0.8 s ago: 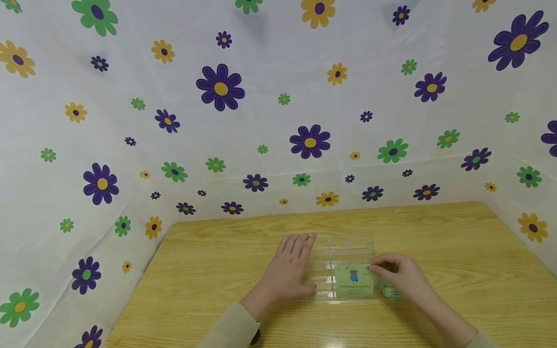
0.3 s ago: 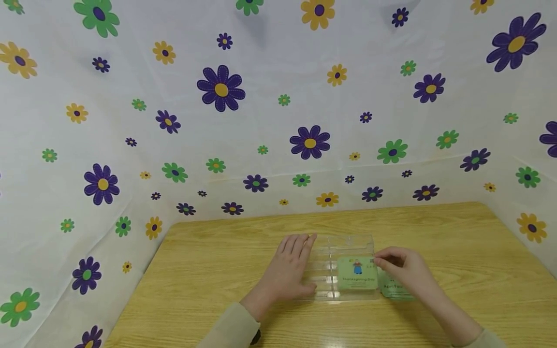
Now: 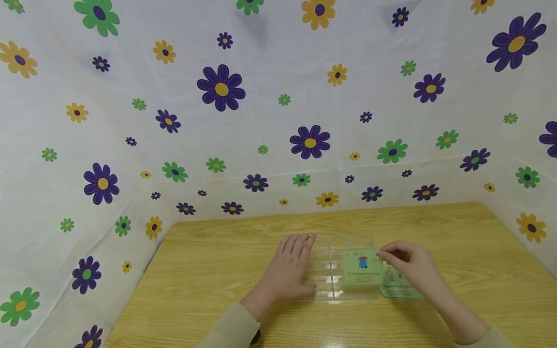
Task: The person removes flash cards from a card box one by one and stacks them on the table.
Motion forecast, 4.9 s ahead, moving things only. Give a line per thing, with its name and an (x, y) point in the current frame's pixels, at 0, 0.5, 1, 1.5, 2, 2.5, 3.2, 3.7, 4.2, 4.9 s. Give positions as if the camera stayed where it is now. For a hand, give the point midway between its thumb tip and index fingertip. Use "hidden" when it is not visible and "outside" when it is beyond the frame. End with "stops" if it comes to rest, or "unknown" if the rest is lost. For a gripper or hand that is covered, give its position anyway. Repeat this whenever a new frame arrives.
green Thanksgiving Day flash card: (362, 268) (377, 259) (385, 258) (393, 259) (397, 263) (396, 269) (397, 274) (398, 277) stops
right hand: (364, 249) (379, 240) (385, 238) (392, 239) (395, 243) (392, 247) (394, 251) stops

